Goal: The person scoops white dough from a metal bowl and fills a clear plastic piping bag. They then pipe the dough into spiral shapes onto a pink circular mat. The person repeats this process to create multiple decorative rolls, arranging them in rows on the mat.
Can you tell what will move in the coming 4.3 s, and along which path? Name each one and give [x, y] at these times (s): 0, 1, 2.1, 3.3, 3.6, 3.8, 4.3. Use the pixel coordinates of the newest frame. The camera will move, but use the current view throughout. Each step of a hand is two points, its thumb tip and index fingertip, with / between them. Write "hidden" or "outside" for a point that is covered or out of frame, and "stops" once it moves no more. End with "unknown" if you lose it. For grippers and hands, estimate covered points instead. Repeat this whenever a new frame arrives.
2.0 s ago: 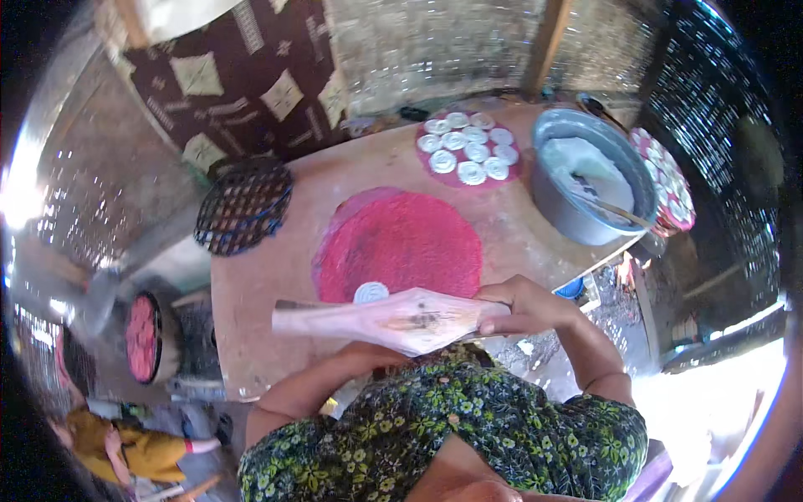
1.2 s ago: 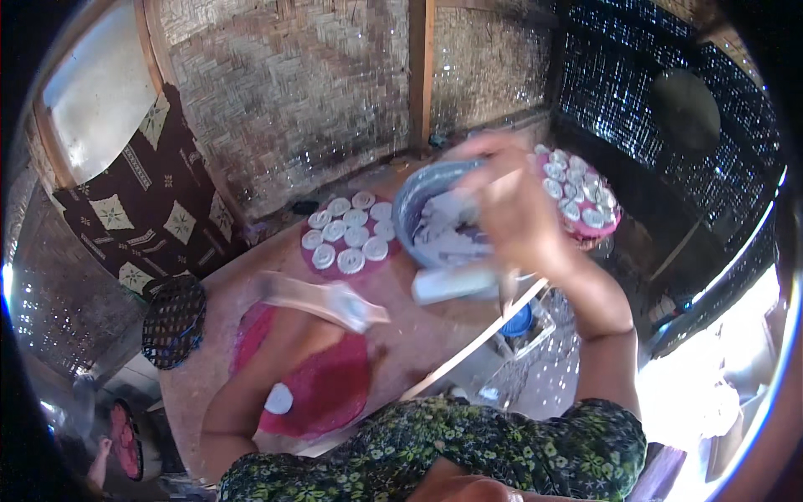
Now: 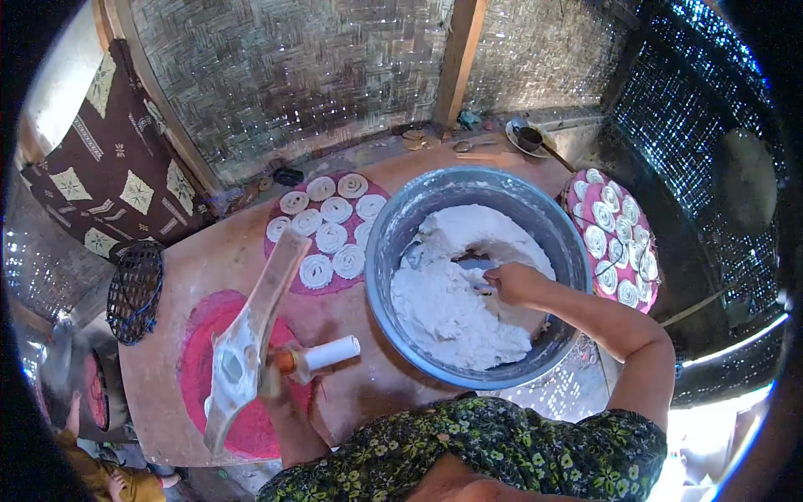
pale wooden plunger with white piston: [314, 360] [321, 354] [256, 239] [269, 257] [273, 261] [270, 256] [236, 253]
wooden dough press with orange barrel: [241, 358] [250, 333] [401, 203] [320, 184] [393, 186] [398, 190] [362, 184]
dough-coated wooden spatula: [474, 281] [505, 268] [563, 271] [558, 252] [471, 266] [515, 228] [471, 281]
left hand: [271, 358]/[262, 344] [286, 336]/[271, 321] [412, 214]/[388, 180] [358, 182]/[360, 167] [421, 182]/[392, 156] [418, 179]/[395, 154] [373, 182]/[347, 161]
right hand: [499, 288]/[493, 285] [542, 271]/[534, 261] [587, 272]/[579, 244] [568, 288]/[576, 254] [489, 302]/[491, 268] [521, 283]/[523, 244] [504, 319]/[491, 292]

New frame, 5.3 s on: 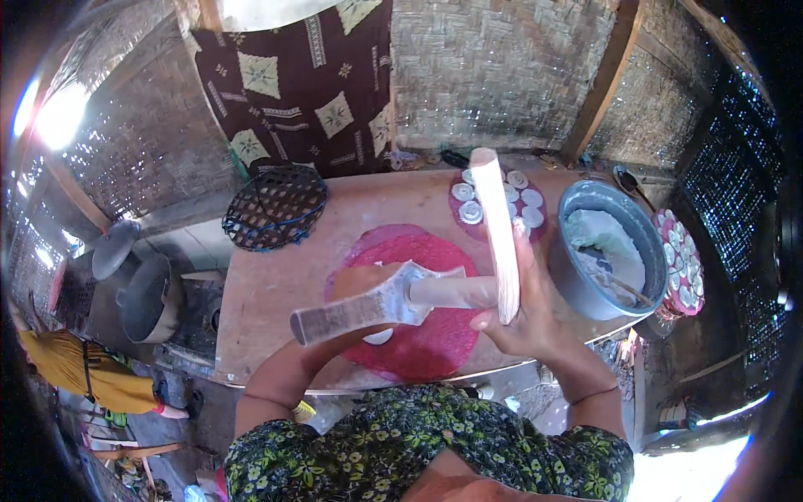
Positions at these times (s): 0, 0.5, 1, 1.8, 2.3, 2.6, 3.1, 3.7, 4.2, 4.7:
pale wooden plunger with white piston: [499, 257] [397, 287] [420, 233] [392, 235] [387, 239] [393, 234] [401, 256] [417, 260] [437, 248] [423, 222]
wooden dough press with orange barrel: [399, 295] [397, 322] [389, 285] [382, 262] [373, 263] [383, 257] [386, 274] [397, 277] [418, 264] [410, 242]
left hand: [414, 316]/[419, 283] [401, 356]/[416, 324] [320, 167]/[374, 135] [314, 207]/[339, 199] [307, 202]/[330, 192] [317, 195]/[338, 188] [342, 253]/[352, 257] [365, 298]/[368, 301] [363, 249]/[365, 239] [350, 177]/[373, 177]
right hand: [467, 332]/[514, 226] [405, 348]/[408, 254] [496, 291]/[418, 323] [415, 249]/[417, 276] [413, 260]/[416, 282] [417, 259]/[423, 279] [421, 278]/[413, 297] [434, 285]/[418, 298] [458, 283]/[438, 293] [447, 224]/[443, 260]

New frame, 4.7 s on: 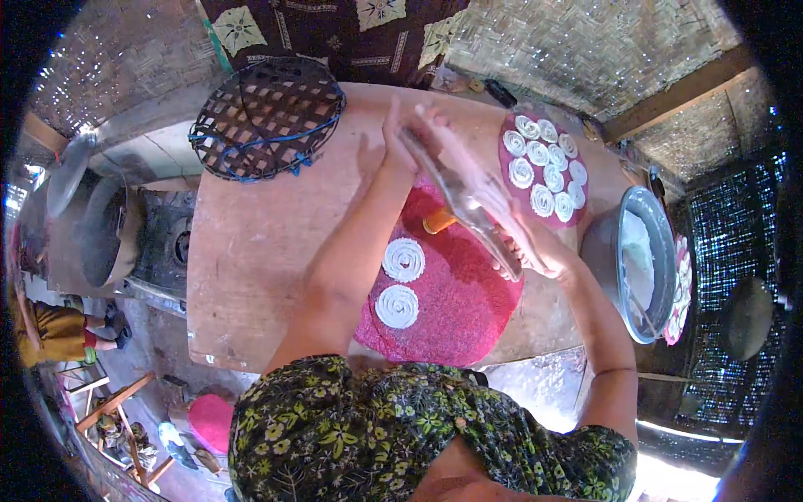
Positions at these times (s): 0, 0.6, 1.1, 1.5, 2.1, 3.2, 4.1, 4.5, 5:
pale wooden plunger with white piston: [486, 188] [478, 184] [485, 181] [462, 195] [494, 121] [495, 224] [484, 223] [528, 223] [492, 310]
wooden dough press with orange barrel: [462, 208] [460, 210] [472, 207] [445, 217] [468, 132] [474, 235] [495, 231] [504, 228] [468, 324]
left hand: [391, 96]/[426, 103] [368, 98]/[400, 106] [378, 94]/[410, 105] [368, 102]/[393, 118] [314, 150]/[347, 157] [386, 233]/[397, 225] [405, 244]/[426, 235] [414, 232]/[430, 219] [407, 183]/[433, 224]
right hand: [519, 203]/[490, 234] [510, 199]/[497, 235] [519, 200]/[512, 240] [494, 215]/[489, 254] [522, 149]/[486, 181] [522, 252]/[484, 271] [490, 257]/[478, 272] [533, 268]/[506, 281] [520, 317]/[481, 337]

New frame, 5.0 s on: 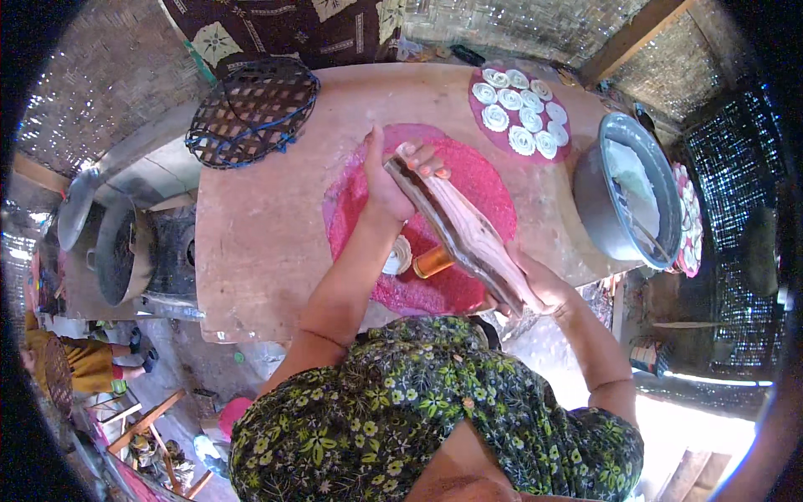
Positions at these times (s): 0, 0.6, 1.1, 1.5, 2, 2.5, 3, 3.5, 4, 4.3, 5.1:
pale wooden plunger with white piston: [477, 233] [461, 242] [472, 268] [510, 245] [498, 243] [517, 238] [509, 244] [517, 251] [460, 317] [538, 326] [729, 254]
wooden dough press with orange barrel: [455, 251] [446, 264] [455, 289] [491, 259] [477, 260] [494, 246] [486, 254] [492, 261] [422, 331] [537, 326] [619, 179]
left hand: [372, 126]/[400, 156] [346, 154]/[380, 180] [361, 168]/[389, 201] [421, 148]/[461, 174] [441, 240]/[444, 234] [423, 263]/[421, 255] [417, 291]/[413, 266] [413, 267]/[412, 257] [474, 350]/[486, 326] [572, 331]/[574, 331] [626, 209]/[622, 186]
right hand: [511, 241]/[477, 271] [502, 251]/[491, 289] [508, 275]/[500, 309] [542, 263]/[524, 292] [530, 268]/[516, 294] [542, 259]/[520, 289] [535, 269]/[514, 299] [543, 276]/[516, 301] [515, 344]/[521, 322] [586, 303]/[586, 300] [759, 239]/[760, 235]

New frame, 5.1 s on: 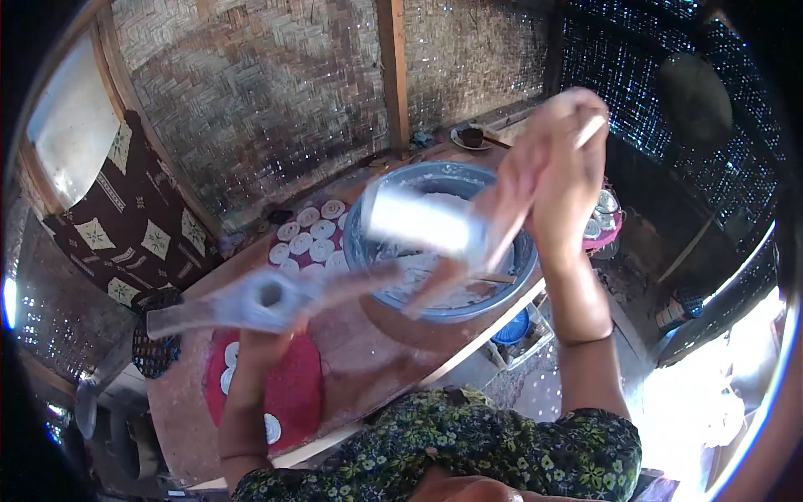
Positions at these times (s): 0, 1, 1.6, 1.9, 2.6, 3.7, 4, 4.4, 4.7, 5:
pale wooden plunger with white piston: [489, 232] [249, 324] [240, 240] [284, 206] [271, 197] [263, 242] [299, 201] [305, 199] [272, 208] [285, 238]
wooden dough press with orange barrel: [269, 299] [170, 309] [318, 232] [377, 221] [362, 172] [334, 170] [384, 160] [395, 163] [357, 166] [201, 174]
dough-coated wooden spatula: [489, 277] [458, 258] [437, 248] [454, 205] [436, 159] [449, 159] [412, 174] [440, 186] [437, 217] [418, 235]
left hand: [303, 314]/[305, 291] [188, 310]/[178, 297] [303, 226]/[295, 204] [385, 212]/[370, 196] [378, 169]/[362, 155] [363, 168]/[363, 158] [393, 159]/[377, 145] [402, 159]/[390, 146] [362, 161]/[356, 147] [232, 179]/[235, 175]
right hand: [543, 131]/[544, 121] [480, 261]/[478, 263] [459, 250]/[456, 248] [493, 202]/[491, 200] [500, 183]/[485, 161] [496, 193]/[487, 169] [435, 215]/[432, 190] [452, 213]/[449, 194] [464, 250]/[458, 242] [415, 264]/[410, 253]

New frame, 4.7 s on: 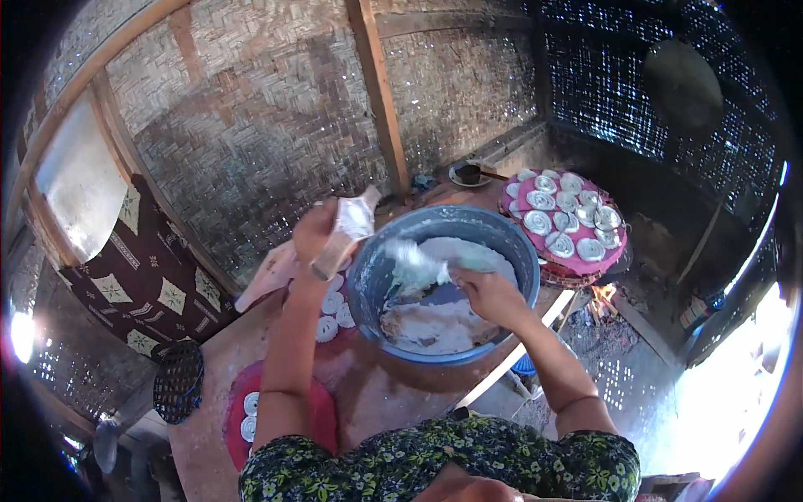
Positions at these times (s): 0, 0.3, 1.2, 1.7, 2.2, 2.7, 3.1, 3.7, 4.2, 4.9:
pale wooden plunger with white piston: [276, 269] [289, 296] [243, 425] [206, 427] [179, 386] [266, 411] [261, 429] [249, 424] [225, 425] [153, 459]
wooden dough press with orange barrel: [351, 223] [206, 241] [253, 454] [231, 457] [216, 441] [271, 440] [267, 453] [256, 451] [231, 449] [155, 478]
dough-coated wooden spatula: [433, 265] [432, 278] [425, 333] stops
left hand: [355, 218]/[349, 205] [235, 245]/[237, 241] [266, 470]/[262, 451] [247, 483]/[249, 467] [112, 381]/[134, 322] [219, 390]/[227, 379] [216, 410]/[225, 399] [201, 406]/[205, 399] [179, 411]/[176, 400] unknown
right hand: [464, 293]/[458, 286] [415, 313]/[410, 301] [265, 465]/[219, 400] [230, 479]/[220, 428] [283, 421]/[267, 450] [284, 425]/[307, 445] [279, 442]/[302, 456] [276, 439]/[277, 470] [296, 460]/[310, 476] [312, 473]/[316, 469]

